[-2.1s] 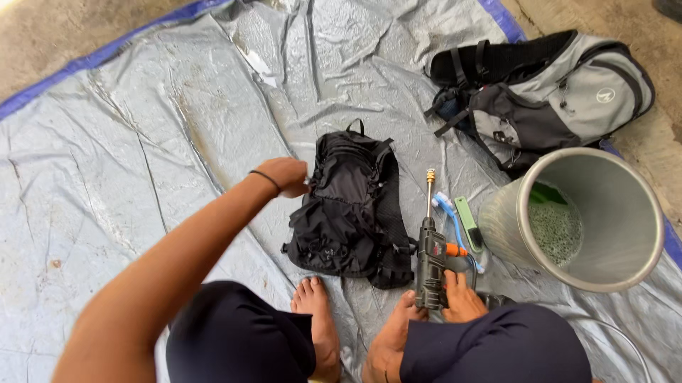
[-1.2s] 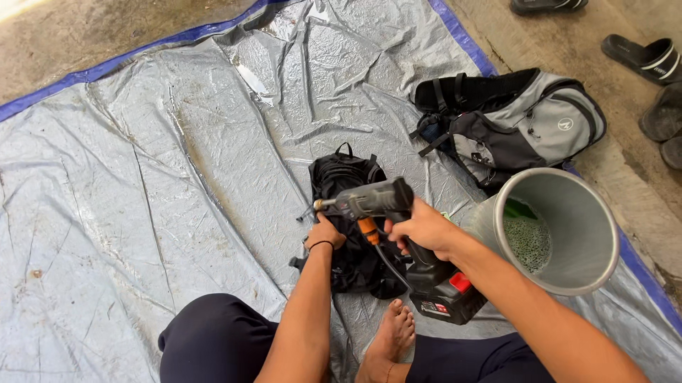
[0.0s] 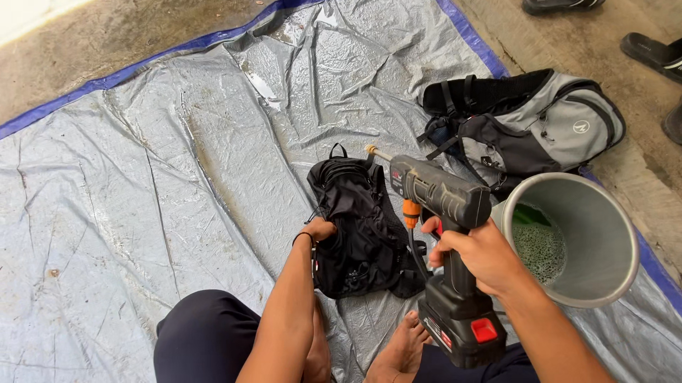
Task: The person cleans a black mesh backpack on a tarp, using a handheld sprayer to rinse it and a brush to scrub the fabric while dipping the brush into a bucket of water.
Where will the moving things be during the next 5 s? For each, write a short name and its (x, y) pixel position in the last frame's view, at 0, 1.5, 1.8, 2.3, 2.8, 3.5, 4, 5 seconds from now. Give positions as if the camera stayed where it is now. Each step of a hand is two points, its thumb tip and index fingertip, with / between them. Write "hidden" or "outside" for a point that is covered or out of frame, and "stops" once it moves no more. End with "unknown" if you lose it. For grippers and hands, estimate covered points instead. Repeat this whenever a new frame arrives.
black mesh backpack: (358, 229) (368, 221) (367, 221) (363, 225) (361, 223) (358, 220) (362, 225) (367, 215)
cordless pressure sprayer gun: (448, 234) (429, 265) (433, 256) (431, 261) (430, 258) (422, 262) (438, 249) (408, 292)
left hand: (340, 235)/(336, 240) (330, 216)/(330, 225) (343, 215)/(337, 223) (336, 230)/(331, 231) (351, 242)/(343, 228) (323, 203)/(315, 190) (362, 232)/(357, 209) (367, 230)/(338, 211)
right hand: (436, 249)/(426, 234) (423, 268)/(432, 239) (424, 259)/(431, 237) (420, 267)/(429, 239) (423, 268)/(428, 238) (412, 277)/(419, 252) (436, 267)/(429, 253) (421, 315)/(410, 296)

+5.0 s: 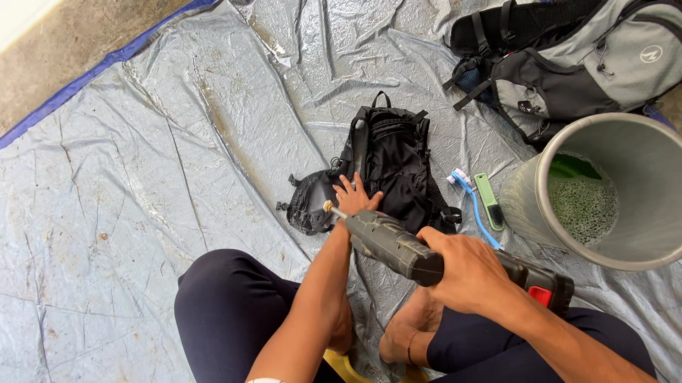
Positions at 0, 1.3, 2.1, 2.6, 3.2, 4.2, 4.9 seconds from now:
cordless pressure sprayer gun: (421, 255) (366, 251) (368, 269) (357, 275) (379, 279) (399, 262) (410, 250)
left hand: (386, 192)/(355, 172) (373, 208)/(352, 175) (364, 193)/(332, 175) (364, 188)/(338, 171) (363, 198)/(341, 180) (375, 165)/(347, 147) (349, 133)/(342, 111)
right hand: (433, 279)/(423, 259) (340, 262)/(366, 223) (351, 294)/(377, 258) (341, 307)/(367, 263) (363, 299)/(384, 289) (379, 296)/(412, 248) (399, 290)/(428, 235)

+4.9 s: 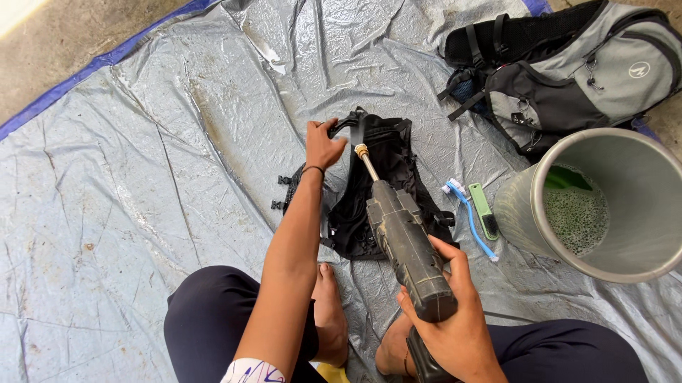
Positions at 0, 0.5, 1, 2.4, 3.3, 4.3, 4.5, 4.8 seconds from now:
black mesh backpack: (375, 179) (377, 189) (384, 196) (368, 184) (355, 178) (359, 186) stops
cordless pressure sprayer gun: (410, 261) (399, 273) (378, 287) (416, 259) (377, 226) (404, 235) (410, 231) (404, 241)
left hand: (346, 140)/(338, 118) (346, 168)/(358, 149) (349, 146)/(352, 138) (358, 116)/(351, 110) (363, 190)/(346, 181) (351, 165)/(346, 159) stops
right hand: (399, 302)/(428, 246) (392, 316)/(415, 254) (366, 333)/(392, 269) (399, 297)/(436, 250) (347, 232)/(400, 199) (388, 252)/(401, 237) (403, 253)/(413, 253) (391, 256)/(395, 263)

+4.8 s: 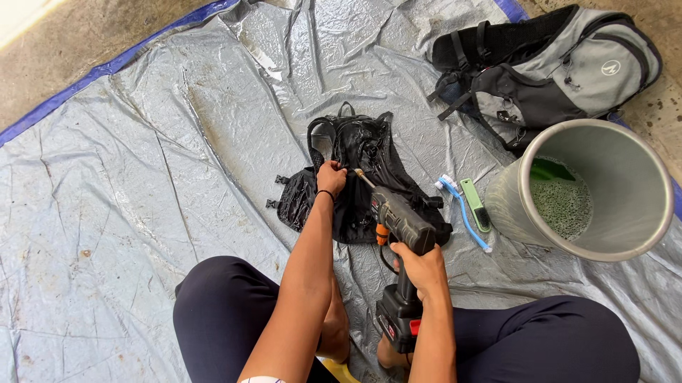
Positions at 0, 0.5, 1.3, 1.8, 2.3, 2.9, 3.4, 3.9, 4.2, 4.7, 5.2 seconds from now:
black mesh backpack: (358, 183) (357, 181) (360, 180) (359, 175) (360, 168) (363, 170) (346, 166) stops
cordless pressure sprayer gun: (405, 234) (411, 228) (398, 240) (405, 239) (396, 242) (388, 251) (405, 240) (405, 244) (386, 255) (377, 267) (392, 256)
left hand: (348, 168)/(344, 166) (349, 190)/(341, 175) (343, 192)/(344, 175) (344, 165)/(341, 164) (323, 167)/(320, 177) (342, 189)/(322, 177) (294, 186)/(267, 174) (360, 203)/(345, 175) (333, 187)/(326, 167) (321, 166)/(322, 177) (326, 170)/(323, 177)
right hand: (392, 249)/(396, 256) (403, 253)/(410, 250) (390, 269)/(416, 276) (394, 269)/(435, 249) (386, 276)/(414, 280) (380, 283)/(409, 284) (395, 273)/(421, 276) (396, 276)/(421, 279) (381, 293)/(406, 288) (375, 303)/(397, 294) (399, 285)/(409, 272)

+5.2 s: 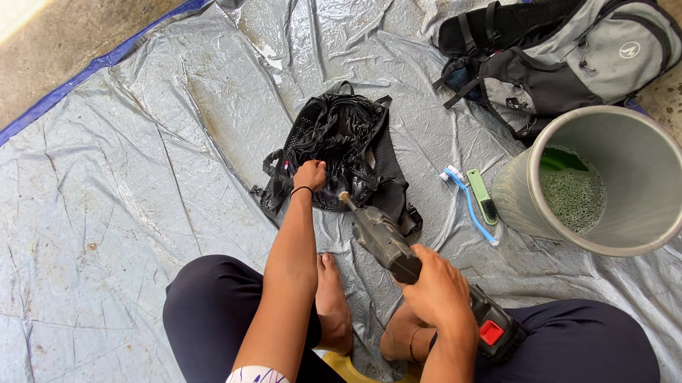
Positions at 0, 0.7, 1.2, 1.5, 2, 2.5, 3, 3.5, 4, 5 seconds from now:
cordless pressure sprayer gun: (392, 253) (399, 243) (403, 237) (388, 241) (398, 229) (414, 238) (422, 263) (413, 263) (394, 257) (388, 244)
left hand: (326, 164)/(325, 170) (355, 194)/(328, 169) (363, 197)/(348, 186) (361, 196)/(359, 192) (373, 197)/(353, 195) (339, 177)/(338, 186) (345, 179)/(342, 187) (348, 186)/(347, 193) (352, 194)/(352, 176) (351, 200)/(347, 199)
right hand: (400, 283)/(410, 270) (398, 272)/(417, 256) (391, 261)/(414, 269) (379, 269)/(407, 272) (386, 258)/(411, 264) (399, 261)/(443, 240) (409, 257)/(410, 263) (394, 260)/(397, 271) (376, 261)/(409, 226) (365, 262)/(407, 212)

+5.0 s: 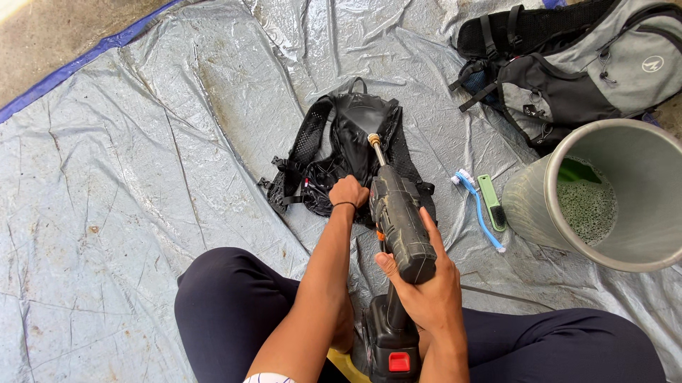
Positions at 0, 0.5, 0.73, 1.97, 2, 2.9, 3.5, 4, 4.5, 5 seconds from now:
black mesh backpack: (350, 159) (352, 166) (352, 165) (347, 170) (347, 170) (365, 190) (404, 108) (394, 128) (381, 148) (386, 148)
cordless pressure sprayer gun: (403, 245) (409, 241) (412, 243) (424, 248) (427, 249) (416, 251) (469, 248) (457, 252) (453, 249) (457, 246)
left hand: (360, 196)/(355, 195) (357, 222)/(356, 218) (368, 203)/(353, 198) (362, 185)/(358, 176) (362, 182)/(356, 172) (379, 135)/(382, 141) (399, 18)/(389, 39) (347, 167)/(350, 165) (420, 185)/(399, 169) (430, 155)/(414, 163)
right hand: (380, 261)/(423, 214) (389, 256)/(430, 211) (391, 259)/(430, 215) (404, 266)/(443, 221) (407, 266)/(445, 221) (397, 270)/(432, 222) (451, 265)/(497, 225) (437, 266)/(485, 222) stops

